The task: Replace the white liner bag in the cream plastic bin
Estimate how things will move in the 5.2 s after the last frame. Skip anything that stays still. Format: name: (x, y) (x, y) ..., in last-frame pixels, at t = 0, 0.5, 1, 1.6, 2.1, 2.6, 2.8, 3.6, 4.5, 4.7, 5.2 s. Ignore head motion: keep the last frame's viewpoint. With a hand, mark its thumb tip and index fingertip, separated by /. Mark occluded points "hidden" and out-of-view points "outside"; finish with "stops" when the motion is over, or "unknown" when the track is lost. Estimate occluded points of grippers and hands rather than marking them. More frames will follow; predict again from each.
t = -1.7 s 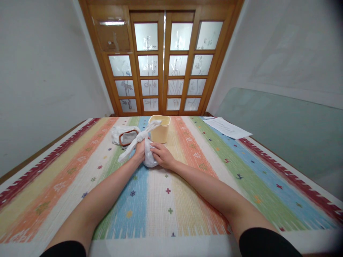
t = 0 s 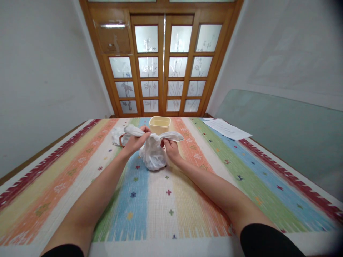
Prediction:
knotted white liner bag: (154, 152) (154, 153) (148, 154) (154, 146) (166, 138) (166, 135) (163, 137) (156, 136) (155, 143) (159, 151) (159, 154)
left hand: (150, 134)/(151, 135) (159, 140)/(157, 138) (151, 127)/(147, 137) (149, 128)/(142, 132) (159, 140)/(154, 141) (167, 153)/(171, 149) (165, 149)/(166, 144) (159, 141)/(155, 137) (158, 140)/(152, 134) (161, 145)/(160, 138) (158, 144)/(161, 145)
right hand: (163, 139)/(161, 145) (159, 145)/(155, 147) (146, 163)/(146, 148) (159, 144)/(160, 140) (172, 133)/(171, 129) (178, 132)/(176, 125) (175, 134)/(173, 128) (162, 139)/(162, 129) (160, 142)/(160, 130) (159, 148)/(160, 131) (164, 139)/(161, 133)

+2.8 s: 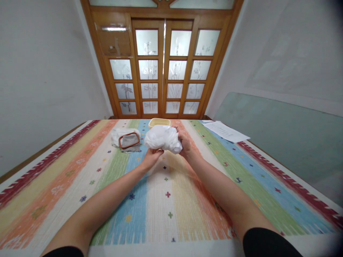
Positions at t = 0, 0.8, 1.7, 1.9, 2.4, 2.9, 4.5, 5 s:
knotted white liner bag: (163, 138) (156, 138) (155, 144) (159, 153) (158, 156) (158, 156) (156, 156) (159, 151)
left hand: (165, 151)/(165, 146) (159, 142)/(155, 138) (158, 141)/(151, 136) (161, 147)/(160, 140) (158, 145)/(161, 146) (158, 144)/(160, 141) unknown
right hand: (175, 136)/(173, 129) (162, 141)/(162, 131) (160, 144)/(160, 132) (159, 150)/(160, 133) (164, 140)/(161, 135) (168, 136)/(166, 135) (165, 137)/(166, 139) (169, 133)/(171, 135)

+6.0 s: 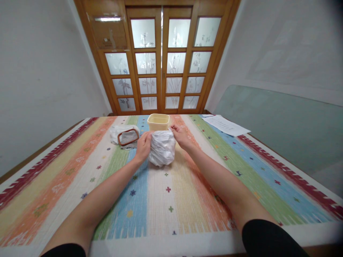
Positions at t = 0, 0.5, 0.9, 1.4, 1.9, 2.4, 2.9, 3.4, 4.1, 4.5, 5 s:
knotted white liner bag: (162, 148) (160, 151) (164, 153) (154, 147) (165, 148) (161, 151) (161, 152) (162, 149) (159, 149) (152, 146) (152, 147)
left hand: (151, 134)/(157, 134) (154, 138)/(156, 132) (162, 147)/(161, 142) (145, 134)/(148, 133) (162, 147)/(156, 133) (154, 137)/(153, 134) (163, 141)/(162, 139) (157, 142)/(158, 139) (156, 139)/(157, 141) (149, 134)/(150, 136) (153, 137)/(156, 138)
right hand: (168, 129)/(170, 131) (166, 135)/(165, 135) (167, 133)/(168, 135) (157, 145)/(153, 137) (165, 139)/(164, 138) (164, 142)/(162, 133) (159, 151)/(155, 144) (167, 145)/(162, 144) (158, 150)/(157, 142) (155, 146)/(155, 140) (157, 149)/(155, 144)

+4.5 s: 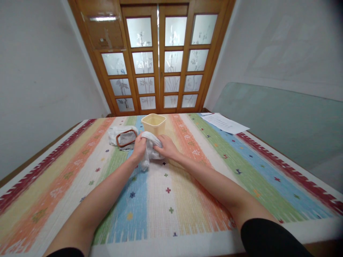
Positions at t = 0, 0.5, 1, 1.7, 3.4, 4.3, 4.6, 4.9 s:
knotted white liner bag: (151, 146) (151, 148) (154, 148) (157, 146) (163, 142) (153, 140) stops
left hand: (148, 135)/(149, 136) (152, 137)/(154, 138) (148, 142)/(150, 138) (153, 145)/(155, 140) (162, 152)/(160, 141) (158, 143)/(156, 140) (151, 143)/(152, 140) (148, 140)/(150, 138)
right hand: (154, 147)/(154, 141) (156, 149)/(154, 145) (161, 142)/(160, 143) (164, 142)/(161, 143) (172, 130)/(170, 132) (157, 146)/(155, 136) (164, 135)/(163, 127) (159, 142)/(157, 132)

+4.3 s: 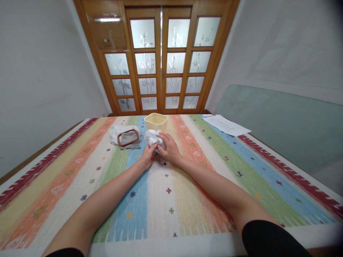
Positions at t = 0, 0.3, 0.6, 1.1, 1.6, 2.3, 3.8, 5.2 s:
knotted white liner bag: (154, 140) (157, 141) (155, 142) (161, 139) (202, 128) (203, 126) (206, 130) (206, 130)
brown bin rim: (128, 138) (128, 138) (128, 138) (128, 138) (128, 138) (128, 138) (123, 135) (114, 136)
gray cleaning cloth: (131, 146) (131, 146) (131, 146) (131, 146) (131, 146) (131, 146) (131, 146) (153, 150)
left hand: (159, 143)/(157, 141) (152, 143)/(153, 140) (149, 141)/(151, 138) (151, 139)/(156, 138) (160, 145)/(160, 143) (160, 149)/(161, 145) (128, 137)/(128, 139) (141, 144)/(143, 139)
right hand: (158, 147)/(156, 137) (165, 135)/(164, 128) (160, 143)/(158, 132) (165, 137)/(164, 130) (207, 126)/(210, 125) (204, 133)/(201, 131) (138, 150)/(137, 147) (159, 152)/(156, 151)

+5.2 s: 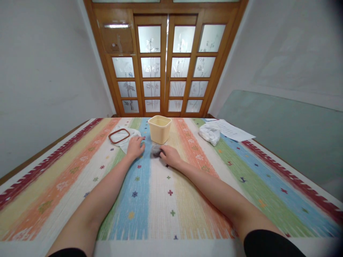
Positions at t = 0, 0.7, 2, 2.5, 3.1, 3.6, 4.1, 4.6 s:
cream plastic bin: (160, 129) (160, 129) (160, 129) (160, 129) (159, 129) (158, 138) (163, 145) (163, 147)
gray cleaning cloth: (156, 151) (165, 149) (161, 149) (168, 142) (156, 129) (163, 150) (161, 157) (160, 158)
left hand: (144, 145)/(146, 141) (158, 145)/(156, 146) (154, 140)/(159, 143) (149, 141)/(150, 144) (154, 146)/(154, 145) unknown
right hand: (161, 153)/(159, 152) (168, 143)/(168, 143) (160, 146)/(159, 141) (170, 136)/(169, 137) (158, 131)/(155, 128) (166, 150)/(159, 150) (164, 159)/(158, 154) (161, 165)/(156, 161)

